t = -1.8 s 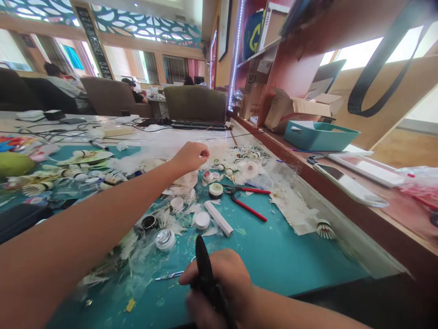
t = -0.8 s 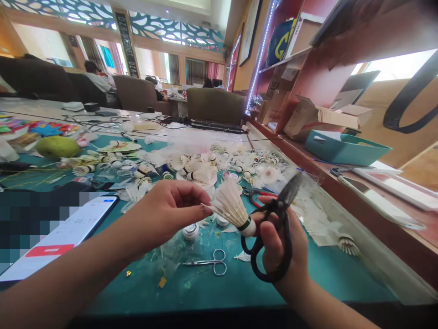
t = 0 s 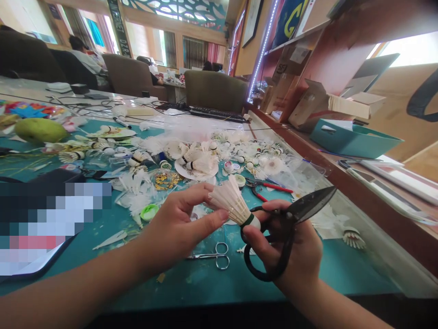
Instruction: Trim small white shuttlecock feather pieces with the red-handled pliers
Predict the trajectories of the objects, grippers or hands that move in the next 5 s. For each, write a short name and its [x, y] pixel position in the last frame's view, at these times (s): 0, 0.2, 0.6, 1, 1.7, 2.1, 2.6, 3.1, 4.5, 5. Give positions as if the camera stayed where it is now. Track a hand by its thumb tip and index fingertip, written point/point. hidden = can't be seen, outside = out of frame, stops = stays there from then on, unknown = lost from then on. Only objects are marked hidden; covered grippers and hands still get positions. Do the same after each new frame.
large black scissors: [286, 224] [287, 226] [287, 227] [287, 229] [267, 229] [247, 248] [246, 247] [246, 244] [254, 236] [251, 246]
white feather shuttlecock with dark band: [233, 203] [231, 205] [232, 204] [235, 204] [229, 209] [209, 189] [207, 186] [209, 189] [204, 174] [212, 184]
left hand: [234, 211]/[240, 208] [230, 212]/[232, 209] [228, 211]/[227, 206] [233, 208]/[232, 202] [235, 231]/[218, 176] [227, 210]/[218, 177] [229, 213]/[219, 193] [226, 209]/[219, 194] [208, 183]/[212, 181] [220, 196]/[222, 182]
right hand: [241, 229]/[261, 210] [240, 233]/[261, 213] [239, 232]/[265, 213] [238, 231]/[264, 214] [231, 244]/[247, 218] [232, 264]/[224, 242] [243, 259]/[223, 249] [240, 257]/[226, 253] [254, 235]/[230, 255] [244, 238]/[228, 272]

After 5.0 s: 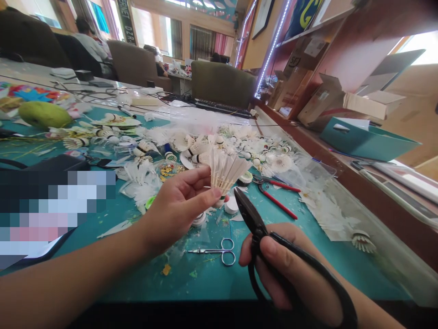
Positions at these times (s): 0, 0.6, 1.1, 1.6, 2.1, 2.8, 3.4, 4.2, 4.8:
white feather shuttlecock with dark band: [224, 176] [227, 181] [231, 183] [234, 184] [233, 182] [218, 173] [216, 182] [208, 194] [207, 198]
left hand: [233, 190]/[234, 176] [231, 192]/[237, 180] [237, 196]/[243, 184] [245, 208]/[249, 194] [244, 212]/[245, 188] [236, 191]/[226, 180] [243, 201]/[244, 185] [233, 207]/[223, 205] [219, 208]/[215, 195]
right hand: [259, 236]/[237, 269] [254, 228]/[239, 262] [251, 241]/[249, 269] [232, 249]/[257, 269] [233, 245]/[260, 262] [258, 237]/[234, 254] [265, 240]/[229, 279] [262, 230]/[227, 286] [271, 214]/[238, 293]

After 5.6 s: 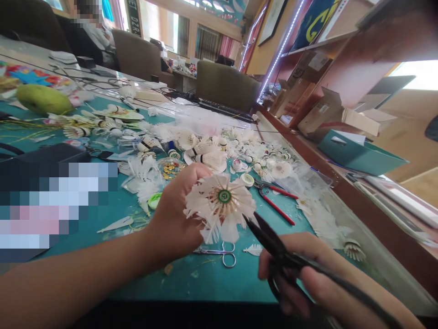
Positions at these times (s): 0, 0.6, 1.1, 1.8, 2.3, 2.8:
large black scissors: [286, 263] [283, 250] [286, 263] [292, 273] [278, 269] [268, 274]
white feather shuttlecock with dark band: [221, 203] [234, 212] [243, 220] [248, 248] [244, 239] [241, 232]
left hand: [228, 209]/[216, 199] [226, 216]/[214, 210] [234, 228]/[217, 220] [235, 232]/[220, 230] unknown
right hand: [289, 277]/[258, 257] [253, 252]/[260, 238] [250, 270]/[256, 231] [257, 266]/[255, 220] [250, 253]/[256, 242] [234, 279]/[246, 243]

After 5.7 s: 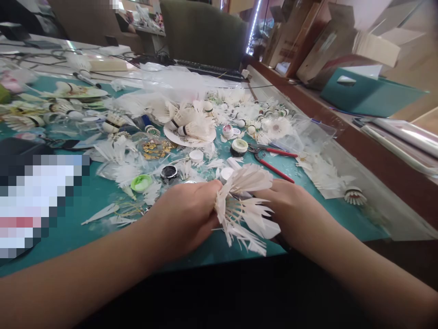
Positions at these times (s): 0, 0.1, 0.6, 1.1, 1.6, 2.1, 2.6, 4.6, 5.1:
white feather shuttlecock with dark band: [241, 207] [239, 206] [233, 195] [224, 193] [224, 195] [227, 205] [230, 217] [223, 208] [232, 205]
left hand: [222, 206]/[218, 210] [219, 203]/[218, 208] [216, 202]/[223, 211] [220, 203]/[223, 218] [221, 204]/[227, 219] unknown

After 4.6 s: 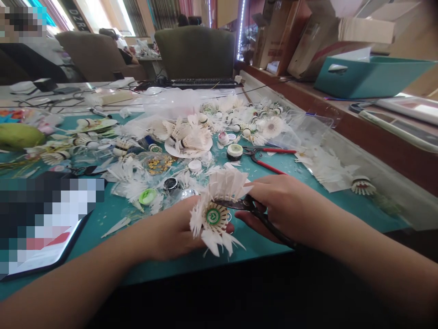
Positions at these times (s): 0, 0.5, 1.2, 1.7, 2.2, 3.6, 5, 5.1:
large black scissors: [250, 205] [252, 204] [255, 201] [263, 235] [253, 213] [255, 209] [262, 217] [260, 213]
white feather shuttlecock with dark band: [218, 212] [222, 208] [217, 203] [225, 240] [229, 203] [234, 198] [233, 204] [231, 203]
left hand: [231, 229]/[232, 232] [233, 230]/[231, 237] [227, 235]/[230, 234] [229, 271]/[215, 272] [235, 228]/[233, 214] [222, 227]/[231, 225] [221, 228]/[222, 240] [225, 230]/[225, 239]
right hand: [238, 212]/[254, 213] [236, 220]/[257, 215] [242, 216]/[256, 210] [238, 223]/[245, 226] [255, 204]/[244, 210] [251, 197]/[247, 207] [245, 204]/[242, 213] [247, 203]/[241, 211]

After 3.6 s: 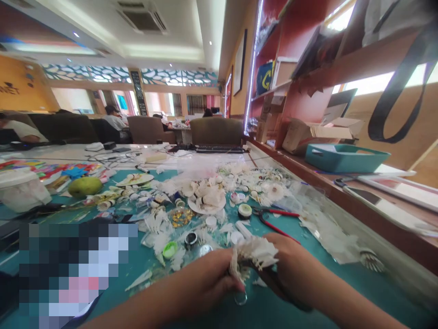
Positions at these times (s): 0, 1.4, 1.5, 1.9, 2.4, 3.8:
large black scissors: [267, 274] [274, 284] [272, 279] [270, 279] [270, 266] [269, 273]
white feather shuttlecock with dark band: [248, 259] [248, 264] [247, 262] [250, 270] [248, 253] [248, 263]
left hand: [238, 289]/[246, 288] [238, 287]/[240, 301] [242, 290]/[242, 300] [247, 305]/[238, 315] [254, 300]/[238, 294] [249, 285]/[241, 297]
right hand: [262, 260]/[260, 270] [258, 267]/[255, 277] [259, 267]/[255, 275] [251, 283]/[242, 278] [256, 266]/[249, 264] [253, 275]/[248, 269]

